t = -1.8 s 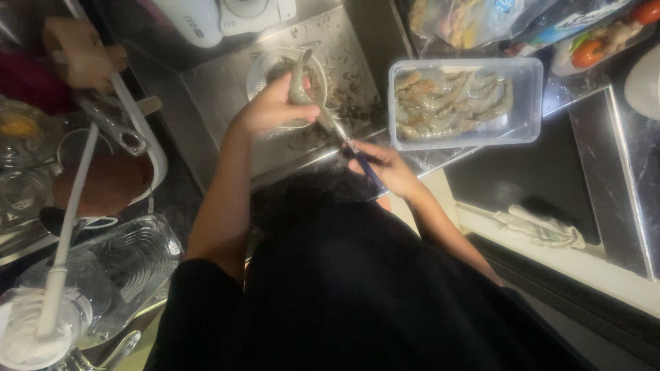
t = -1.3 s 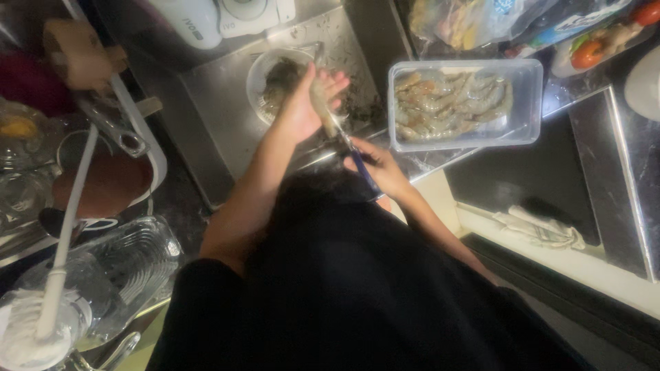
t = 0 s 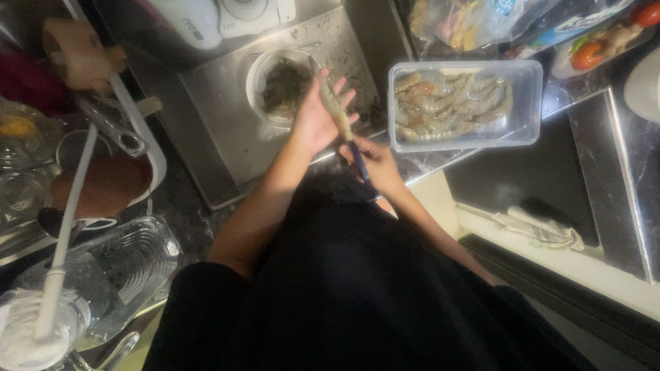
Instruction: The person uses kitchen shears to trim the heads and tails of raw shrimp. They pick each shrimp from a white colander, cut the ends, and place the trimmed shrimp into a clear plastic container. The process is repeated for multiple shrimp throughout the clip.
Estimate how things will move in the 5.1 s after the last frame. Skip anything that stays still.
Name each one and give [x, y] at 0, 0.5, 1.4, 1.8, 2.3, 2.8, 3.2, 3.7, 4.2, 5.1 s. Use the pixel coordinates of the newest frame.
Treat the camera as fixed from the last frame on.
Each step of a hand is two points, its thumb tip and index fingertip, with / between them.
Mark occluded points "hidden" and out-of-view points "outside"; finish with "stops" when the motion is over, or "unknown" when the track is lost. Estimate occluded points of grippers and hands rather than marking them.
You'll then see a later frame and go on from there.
blue-handled kitchen shears: [353, 147] [355, 141] [360, 147] [363, 143] [357, 133] [352, 135] [348, 138] [342, 140] [344, 137] [347, 144]
raw grey shrimp: [331, 102] [309, 132] [380, 89] hidden hidden hidden hidden hidden hidden hidden
raw grey shrimp: hidden hidden hidden hidden hidden hidden [283, 85] [274, 93] [286, 100] [289, 99]
left hand: [312, 79]/[327, 69] [322, 89]/[322, 98] [369, 84]/[374, 85] [378, 68]/[383, 53] [308, 91]/[302, 82] [312, 104]/[303, 95] [278, 93]/[273, 75] [295, 98]/[273, 72] [306, 108]/[286, 84] [300, 102]/[283, 77]
right hand: [345, 152]/[342, 141] [348, 148]/[344, 134] [353, 147]/[354, 154] [356, 146]/[356, 151] [350, 139]/[348, 138] [346, 142]/[344, 138] [343, 146]/[338, 142] [349, 151]/[332, 144] [352, 142]/[330, 136] [341, 150]/[341, 156]

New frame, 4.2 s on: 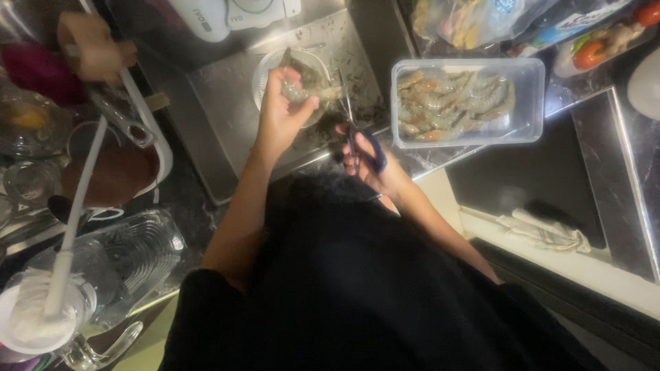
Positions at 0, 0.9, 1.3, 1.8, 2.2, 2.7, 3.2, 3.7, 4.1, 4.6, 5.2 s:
blue-handled kitchen shears: [353, 130] [355, 138] [358, 143] [356, 145] [351, 148] [353, 145] [355, 145] [357, 142] stops
raw grey shrimp: [297, 93] [299, 94] [290, 86] [297, 86] [304, 92] [322, 97] [326, 96] [332, 102] [333, 104] [334, 102] [309, 131]
left hand: [316, 101]/[298, 77] [310, 97]/[294, 73] [305, 94]/[295, 64] [316, 100]/[310, 70] [299, 60]/[306, 43] [309, 57]/[323, 73] [312, 63]/[328, 70] [317, 71]/[328, 79] [318, 76]/[332, 78] [317, 76]/[335, 70] [323, 93]/[326, 95]
right hand: [360, 134]/[339, 129] [350, 143]/[349, 150] [355, 162]/[349, 134] [354, 159]/[354, 134] [349, 164]/[348, 139] [350, 158]/[353, 134] [353, 158]/[356, 134] [353, 154]/[357, 129] [351, 153]/[353, 130] [349, 149]/[352, 128] [351, 147]/[348, 132]

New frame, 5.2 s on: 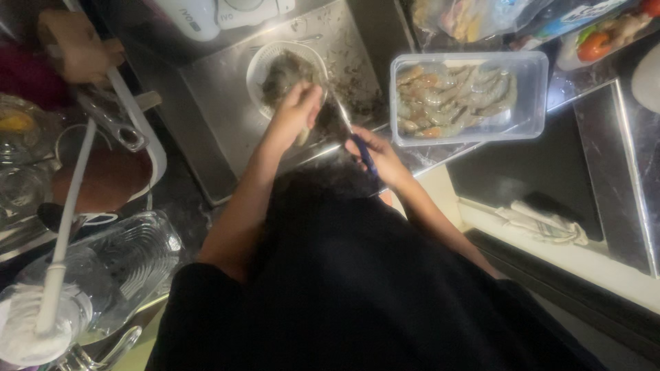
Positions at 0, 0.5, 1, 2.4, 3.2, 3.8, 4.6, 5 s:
blue-handled kitchen shears: [354, 137] [355, 135] [361, 150] [347, 134] [355, 128] [356, 132] [349, 145] [346, 147]
raw grey shrimp: [304, 130] [314, 105] [443, 65] hidden hidden hidden hidden hidden
raw grey shrimp: hidden hidden hidden [270, 70] [283, 85] [282, 85] [283, 85] [310, 94]
left hand: [317, 90]/[321, 91] [330, 101]/[329, 100] [436, 72]/[442, 60] [281, 75]/[272, 53] [310, 96]/[289, 60] [300, 99]/[286, 74] [305, 101]/[299, 73] [301, 65]/[311, 72]
right hand: [347, 146]/[344, 130] [348, 140]/[343, 140] [354, 140]/[349, 139] [347, 141]/[338, 135] [354, 134]/[345, 133] [357, 136]/[348, 137] [347, 163]/[342, 137] [342, 162]/[343, 132]

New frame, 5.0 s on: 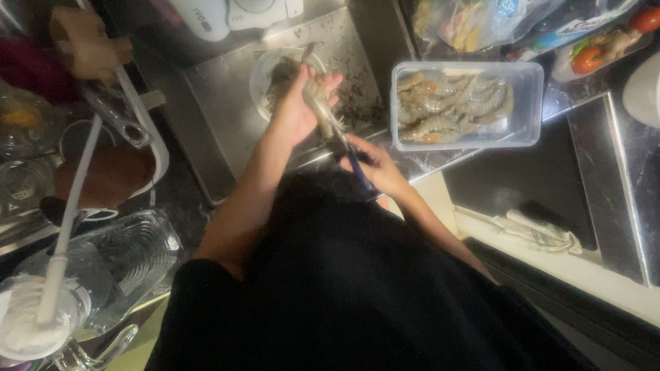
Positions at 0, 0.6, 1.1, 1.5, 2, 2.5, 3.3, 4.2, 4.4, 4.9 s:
blue-handled kitchen shears: [349, 151] [352, 148] [355, 143] [354, 143] [360, 138] [356, 135] [357, 144] [357, 134] [355, 133] [347, 134]
raw grey shrimp: [315, 99] [324, 101] [326, 101] [330, 105] [310, 102] [315, 108] [431, 113] stops
raw grey shrimp: hidden hidden hidden hidden hidden hidden hidden hidden [276, 74] [287, 83]
left hand: [308, 71]/[316, 78] [314, 71]/[333, 66] [311, 72]/[325, 67] [316, 82]/[328, 72] [298, 76]/[310, 70] [333, 100]/[335, 99] [413, 68]/[420, 56] [287, 74]/[285, 67] [275, 59]/[282, 64] [313, 95]/[294, 65]
right hand: [344, 166]/[346, 137] [349, 161]/[350, 134] [349, 154]/[349, 129] [348, 152]/[349, 129] [350, 147]/[344, 133] [351, 143]/[346, 129] [348, 142]/[348, 149] [351, 139]/[348, 143] [351, 139]/[347, 147] [348, 144]/[336, 131]

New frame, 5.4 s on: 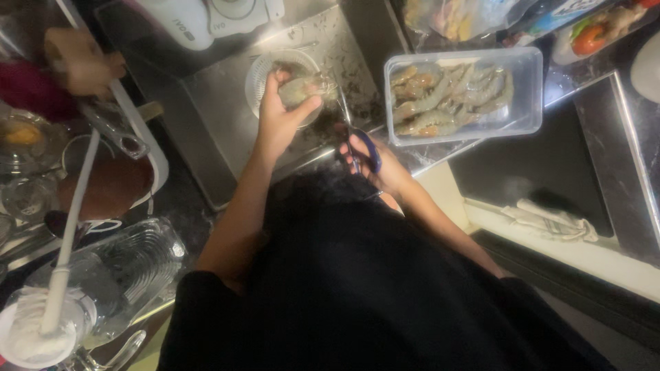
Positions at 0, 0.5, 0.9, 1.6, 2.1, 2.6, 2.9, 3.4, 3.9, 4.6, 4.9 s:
blue-handled kitchen shears: [350, 130] [352, 136] [354, 142] [349, 148] [349, 148] [350, 145] [352, 142] [352, 140] [355, 132] stops
raw grey shrimp: [295, 91] [294, 87] [289, 85] [300, 92] [311, 101] [322, 101] [326, 102] [328, 103] [307, 99] [298, 143] [296, 141]
left hand: [317, 100]/[294, 77] [314, 99]/[291, 69] [306, 101]/[290, 73] [315, 106]/[306, 79] [312, 71]/[328, 75] [307, 67]/[324, 76] [303, 71]/[325, 75] [306, 78]/[326, 66] [283, 81]/[303, 65] [329, 100]/[333, 111] [329, 103]/[331, 113]
right hand: [354, 138]/[339, 128] [351, 144]/[353, 155] [356, 152]/[344, 137] [351, 166]/[346, 141] [347, 164]/[344, 138] [348, 158]/[350, 132] [347, 154]/[349, 130] [347, 150]/[347, 128] [350, 141]/[345, 128] [347, 140]/[339, 128] [347, 140]/[342, 140]

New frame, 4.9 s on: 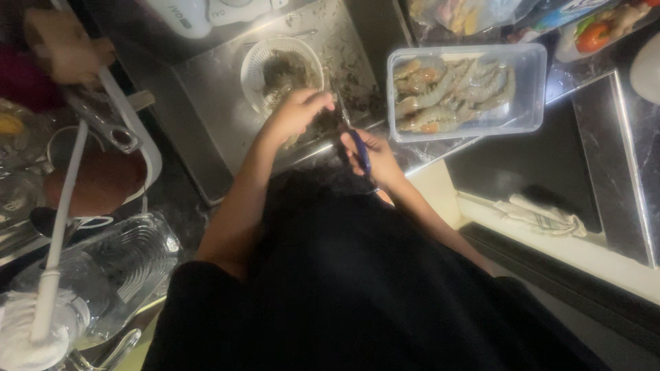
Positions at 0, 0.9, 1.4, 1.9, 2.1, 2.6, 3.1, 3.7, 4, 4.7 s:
blue-handled kitchen shears: [351, 130] [354, 130] [351, 125] [343, 130] [349, 126] [355, 133] [351, 136] [353, 143] [347, 139] [347, 142]
raw grey shrimp: hidden hidden hidden [285, 73] [298, 90] [290, 85] [287, 80] [277, 82] [286, 83] [292, 79]
left hand: [327, 99]/[329, 109] [277, 62]/[278, 60] [288, 81]/[279, 70] [297, 78]/[295, 65] [309, 101]/[307, 83] [322, 110]/[324, 91] [320, 111]/[322, 93] [304, 100]/[272, 58] [313, 105]/[292, 63] [318, 103]/[282, 56]
right hand: [345, 138]/[339, 137] [347, 134]/[348, 141] [346, 131]/[346, 137] [348, 144]/[333, 128] [354, 138]/[338, 125] [358, 143]/[343, 128] [351, 146]/[342, 141] [356, 152]/[338, 144] [348, 151]/[339, 137] [345, 153]/[338, 139]

